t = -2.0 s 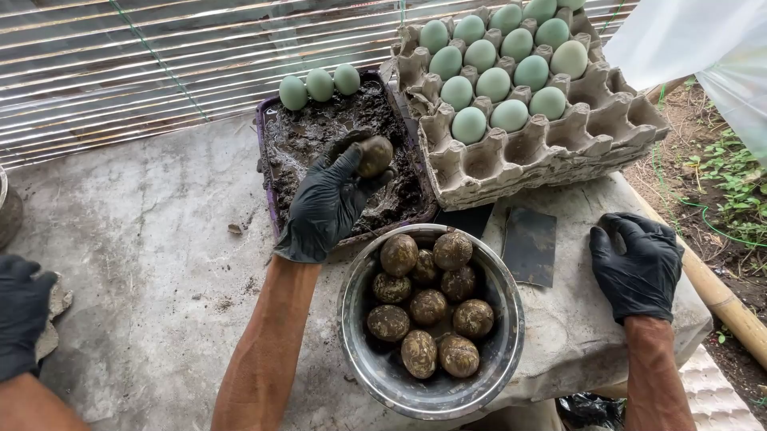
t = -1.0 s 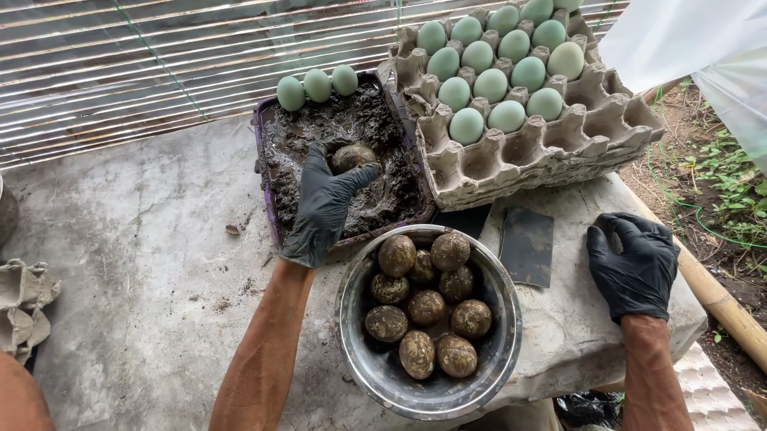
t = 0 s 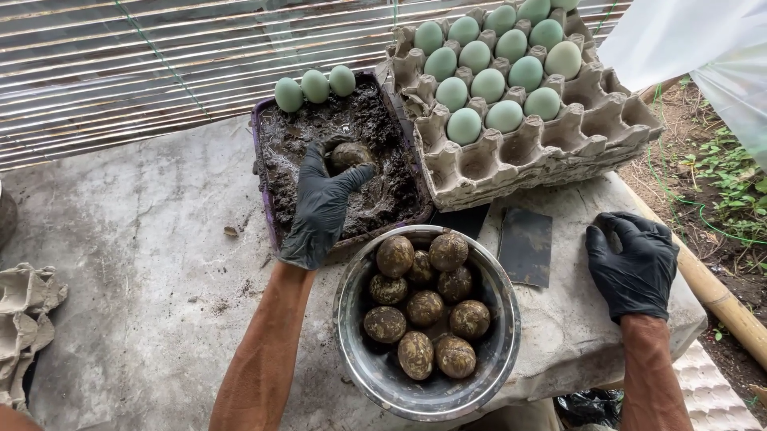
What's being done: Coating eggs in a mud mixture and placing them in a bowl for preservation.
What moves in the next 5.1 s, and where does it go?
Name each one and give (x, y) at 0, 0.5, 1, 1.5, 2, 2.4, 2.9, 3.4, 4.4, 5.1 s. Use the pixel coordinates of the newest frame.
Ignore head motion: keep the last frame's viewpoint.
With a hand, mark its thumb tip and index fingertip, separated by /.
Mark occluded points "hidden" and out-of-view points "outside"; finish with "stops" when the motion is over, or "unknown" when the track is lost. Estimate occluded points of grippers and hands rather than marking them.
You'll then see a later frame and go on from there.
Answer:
mud-coated egg: (351, 157) (352, 153) (362, 156) (353, 156) (356, 169) (363, 156) (377, 172) (372, 240) (438, 283) (452, 289)
left hand: (373, 166)/(344, 136) (374, 164)/(356, 145) (355, 146)/(363, 165) (360, 164)/(355, 149) (347, 145)/(358, 149) (371, 167)/(361, 140) (358, 151)/(374, 167) (381, 266)/(387, 243) (425, 288)/(446, 280) (431, 281)/(454, 277)

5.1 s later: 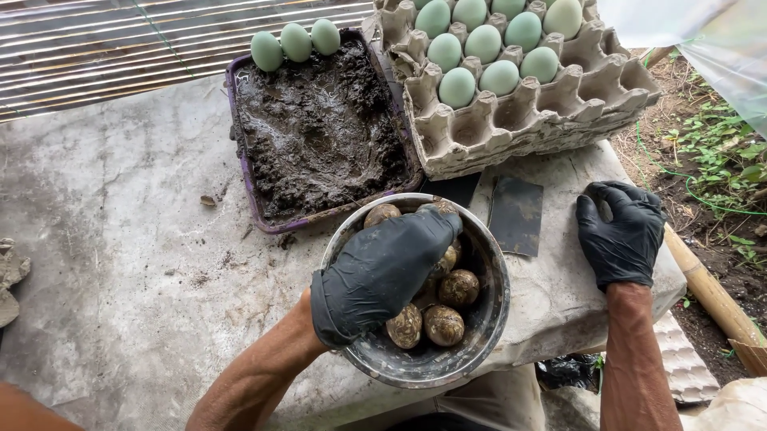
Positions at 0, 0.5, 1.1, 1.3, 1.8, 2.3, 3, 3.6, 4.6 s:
mud-coated egg: (441, 260) (460, 257) (482, 253) (480, 255) stops
pale green duck egg: (326, 37) (326, 37) (326, 37) (326, 37) (326, 37) (326, 37) (331, 36) (334, 61) (337, 112)
left hand: (420, 251)/(445, 246) (437, 262)/(452, 275) (459, 248)/(499, 234) (441, 237)/(490, 209) (345, 129)/(340, 106) (304, 87)/(303, 72) (281, 40)/(299, 17) (330, 69)/(321, 70) (338, 100)/(341, 89)

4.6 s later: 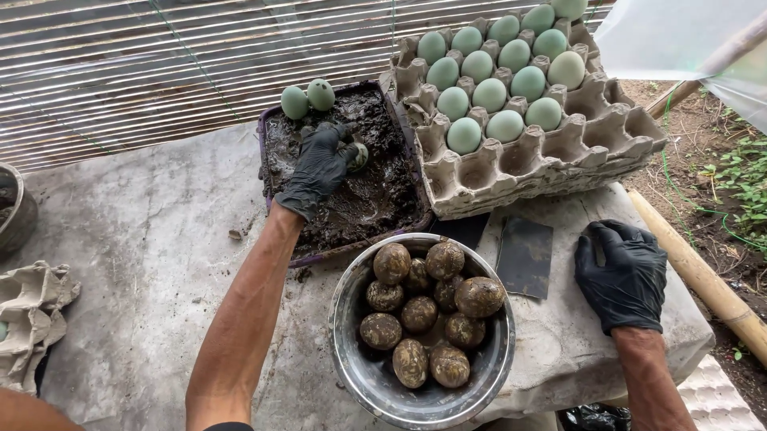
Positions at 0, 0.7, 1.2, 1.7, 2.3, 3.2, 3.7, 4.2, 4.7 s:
pale green duck egg: (355, 156) (361, 185) (362, 192) (362, 203) (359, 214) (357, 206) (359, 206) (347, 177) (354, 184)
left hand: (357, 144)/(360, 135) (351, 171)/(363, 164) (354, 174)/(359, 167) (379, 215)/(360, 197) (362, 218)/(371, 211) (358, 205)/(361, 207) (351, 204)/(354, 207) (356, 200)/(354, 179) (337, 193)/(341, 174)

